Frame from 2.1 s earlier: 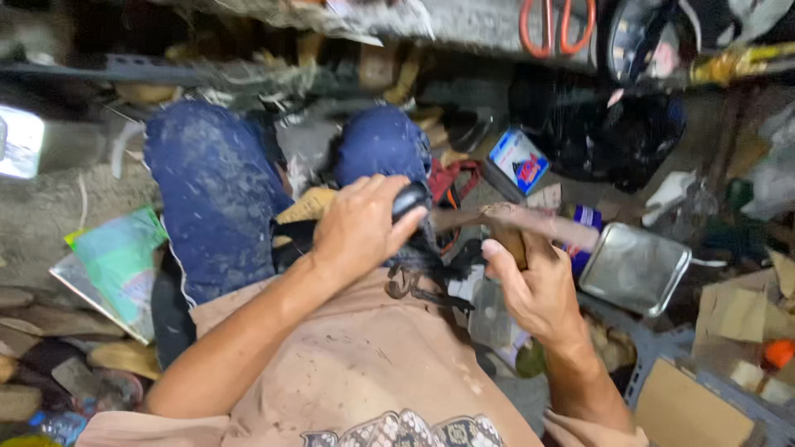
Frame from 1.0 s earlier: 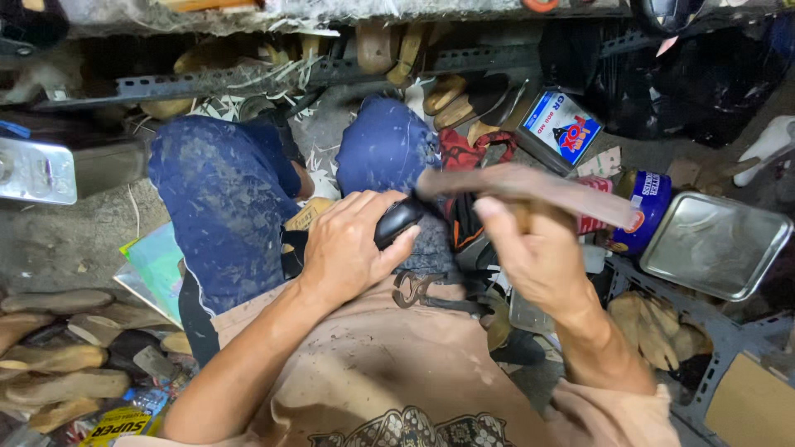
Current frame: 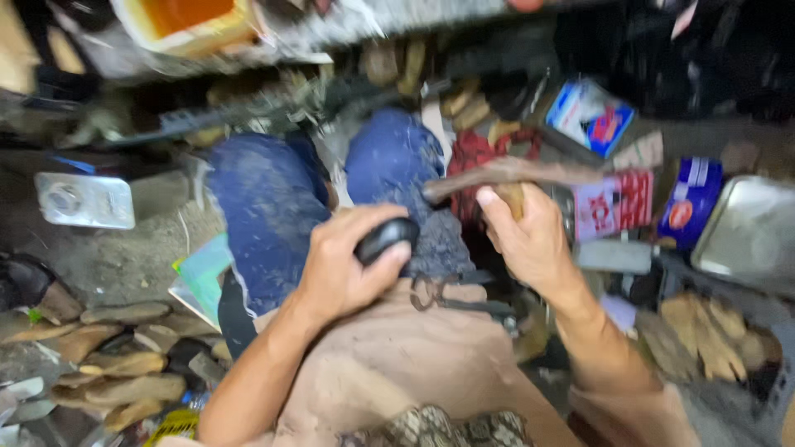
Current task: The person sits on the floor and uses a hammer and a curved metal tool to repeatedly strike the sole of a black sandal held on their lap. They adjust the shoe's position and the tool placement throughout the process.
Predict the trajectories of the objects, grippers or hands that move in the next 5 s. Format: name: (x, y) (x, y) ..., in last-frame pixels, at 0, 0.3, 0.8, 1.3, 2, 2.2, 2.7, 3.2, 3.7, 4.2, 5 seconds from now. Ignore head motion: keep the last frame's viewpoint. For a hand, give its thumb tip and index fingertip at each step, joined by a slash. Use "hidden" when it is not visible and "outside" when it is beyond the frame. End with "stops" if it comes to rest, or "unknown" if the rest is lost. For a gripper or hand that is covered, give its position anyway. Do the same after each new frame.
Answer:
black sandal on wooden last: (379, 238) (343, 310) (325, 327) (310, 326) (292, 328) (297, 328) (332, 257) (343, 232) (338, 235) (329, 220) (316, 223)
wooden-handled cobbler's hammer: (509, 184) (483, 238) (419, 422) (417, 387) (428, 342) (432, 332) (530, 234) (520, 204) (455, 167) (464, 112) (481, 9)
metal pincers: (450, 299) (450, 299) (450, 299) (450, 299) (450, 299) (450, 299) (450, 299) (450, 299) (450, 299) (450, 299) (459, 274)
left hand: (407, 250)/(406, 217) (380, 337)/(379, 286) (360, 352)/(360, 302) (332, 346)/(336, 307) (306, 359)/(315, 306) (299, 366)/(309, 310) (369, 296)/(300, 230) (341, 262)/(314, 233) (337, 262)/(311, 235) (342, 260)/(344, 226) (254, 216)/(318, 187)
right hand: (487, 190)/(500, 230) (476, 241)/(488, 276) (412, 358)/(418, 345) (408, 355)/(409, 328) (408, 315)/(416, 354) (430, 310)/(426, 359) (513, 221)/(508, 238) (494, 194)/(491, 236) (438, 160)/(465, 184) unknown

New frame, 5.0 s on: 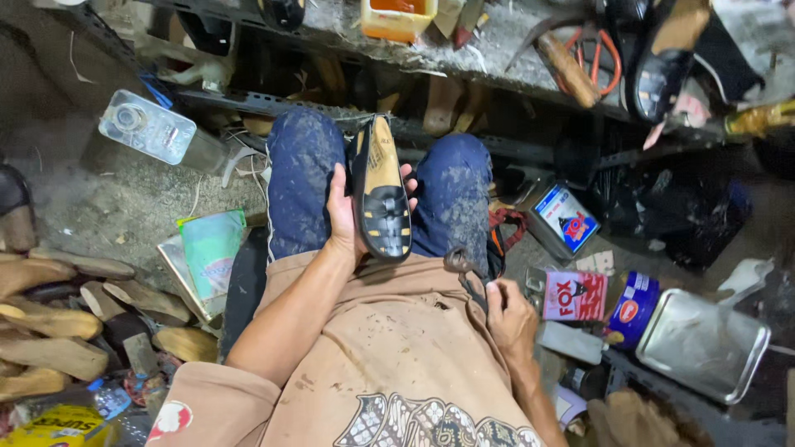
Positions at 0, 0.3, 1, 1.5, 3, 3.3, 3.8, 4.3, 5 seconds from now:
black sandal on wooden last: (381, 190) (382, 196) (388, 190) (413, 189) (428, 212) (428, 184) (455, 170) (430, 139) (445, 210)
metal pincers: (472, 281) (512, 306) (478, 246) (486, 181) (483, 246) (484, 250) (483, 240) (456, 202) (478, 280)
left hand: (338, 167)/(394, 163) (342, 172)/(396, 171) (349, 167)/(402, 162) (416, 215)/(382, 153) (443, 247)/(406, 151) (443, 225)/(423, 136) (462, 197)/(449, 120) (449, 173)/(425, 86) (417, 229)/(422, 143)
right hand: (493, 286)/(495, 283) (531, 298)/(486, 274) (467, 256)/(454, 254) (463, 212)/(464, 191) (468, 253)/(456, 243) (478, 266)/(459, 252) (476, 270)/(471, 275) (451, 219)/(452, 200) (470, 285)/(468, 285)

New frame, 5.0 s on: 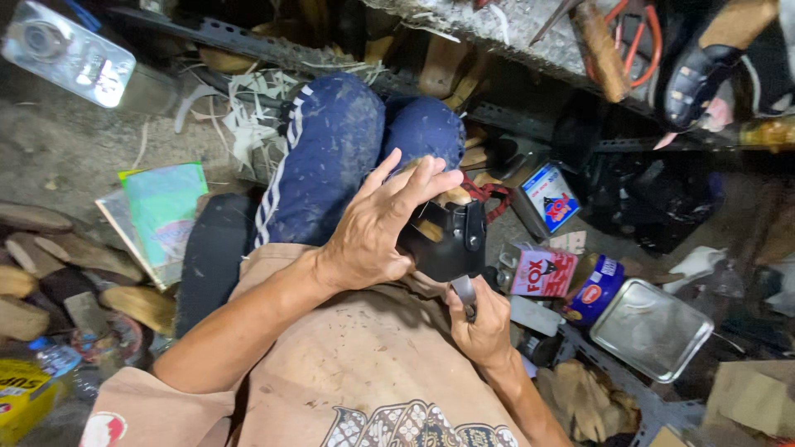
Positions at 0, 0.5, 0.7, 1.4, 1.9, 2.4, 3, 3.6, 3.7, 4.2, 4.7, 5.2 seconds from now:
black sandal on wooden last: (443, 233) (415, 247) (392, 243) (474, 174) (437, 146) (415, 250) (408, 174) (376, 155) (379, 170) (422, 170) (416, 170) (414, 187)
metal pincers: (466, 296) (444, 310) (441, 311) (471, 240) (447, 204) (461, 302) (457, 260) (503, 267) (529, 259) (438, 236) (437, 224) (428, 246)
left hand: (407, 242)/(428, 158) (415, 264)/(387, 177) (394, 282)/(351, 202) (482, 206)/(469, 109) (453, 192)/(432, 76) (418, 267)/(387, 180) (410, 241)/(406, 106) (341, 21)/(369, 48) (341, 53)/(366, 70) (439, 103)/(458, 85) (436, 110)/(456, 89) (430, 133)/(442, 117)
right hand: (455, 294)/(452, 291) (447, 308)/(446, 282) (442, 321)/(439, 293) (472, 271)/(479, 237) (452, 221)/(457, 199) (455, 313)/(450, 285) (453, 287)/(447, 280) (503, 287)/(478, 257) (528, 288)/(500, 252) (441, 272)/(435, 239) (437, 248)/(440, 223) (434, 267)/(428, 270)

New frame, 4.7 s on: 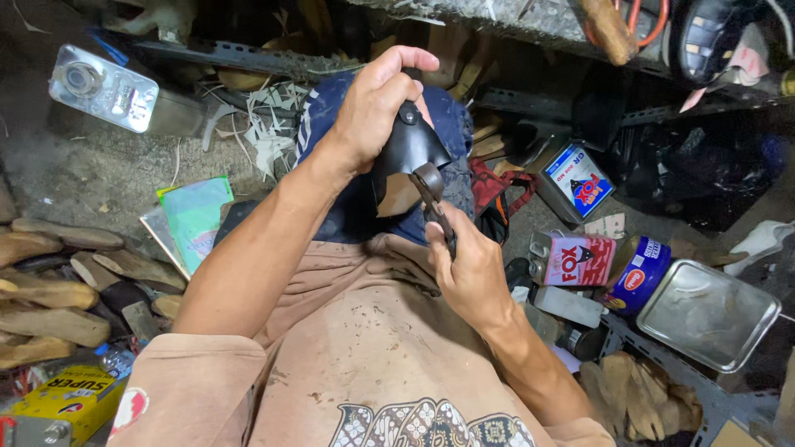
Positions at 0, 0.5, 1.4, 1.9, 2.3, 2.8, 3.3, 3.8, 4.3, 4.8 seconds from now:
black sandal on wooden last: (405, 155) (402, 171) (381, 179) (245, 253) (303, 265) (238, 263) (363, 159) (398, 134) (375, 145) (376, 150)
metal pincers: (436, 209) (429, 232) (436, 290) stops
black sandal on wooden last: hidden hidden outside outside outside (398, 118) (559, 258) (513, 249) (510, 262) (548, 232)
left hand: (415, 92)/(437, 69) (410, 115)/(425, 99) (404, 212)/(357, 123) (303, 307)/(167, 232) (290, 322)/(295, 284) (279, 310)/(244, 229) (443, 205)/(456, 134) (471, 187)/(472, 114) (442, 216)/(465, 117) (452, 191)/(457, 159)
right hand: (433, 231)/(436, 207) (431, 250)/(427, 255) (470, 245)/(466, 210) outside unknown

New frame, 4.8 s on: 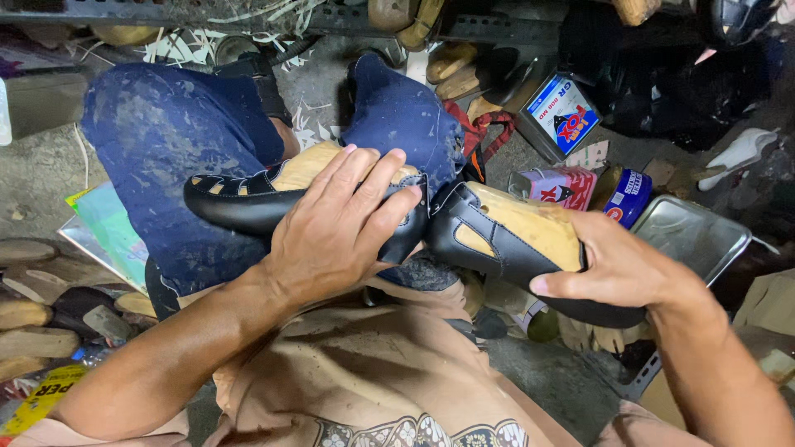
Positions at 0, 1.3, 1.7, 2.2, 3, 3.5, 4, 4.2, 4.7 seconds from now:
black sandal on wooden last: (302, 192) (322, 223) (310, 216) (320, 218) (332, 232) (341, 232) (343, 240) (364, 231) (353, 304)
wooden-handled cobbler's hammer: (636, 10) (636, 10) (636, 10) (636, 10) outside (453, 206) (411, 221) (611, 101) outside
black sandal on wooden last: (528, 248) hidden (530, 124) hidden hidden hidden hidden hidden hidden
left hand: (410, 234)/(413, 191) (314, 142)/(318, 105) (303, 140)/(307, 108) (316, 144)/(324, 110) (342, 143)/(341, 106) (376, 188)/(347, 101) (361, 182)/(346, 104) (384, 267)/(333, 153) (363, 332)/(309, 273)

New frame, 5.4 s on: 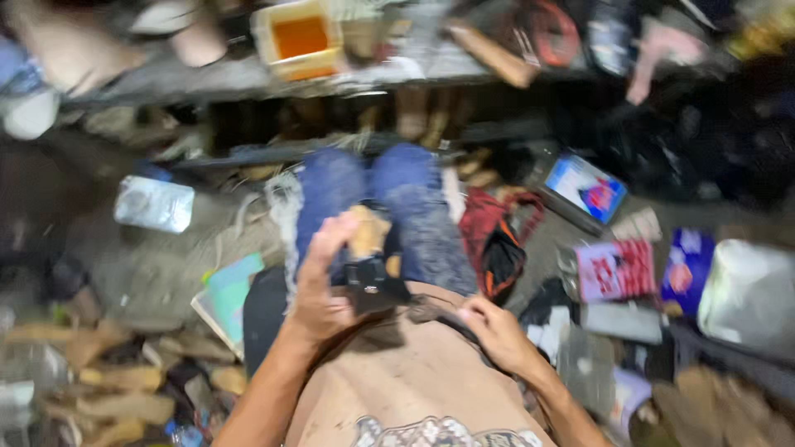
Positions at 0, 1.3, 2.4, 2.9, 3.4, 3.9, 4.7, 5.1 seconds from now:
black sandal on wooden last: (370, 261) (361, 220) (352, 192) (360, 188) (364, 174) (365, 174) (367, 177) (374, 178)
metal pincers: (450, 319) (479, 258) (401, 242) (402, 230) (402, 213) (404, 219) (408, 229) (405, 222)
left hand: (380, 292)/(340, 232) (338, 259)/(322, 230) (352, 223)/(342, 199) (357, 216)/(343, 186) (353, 204)/(342, 168) (358, 209)/(346, 170) (366, 193)/(356, 161) (370, 187)/(357, 156)
right hand: (461, 312)/(461, 319) (462, 284)/(458, 276) (401, 264)/(405, 242) (419, 262)/(415, 263) (421, 246)/(415, 237) (418, 249)/(419, 238) (423, 256)/(421, 248) (404, 249)/(409, 225)

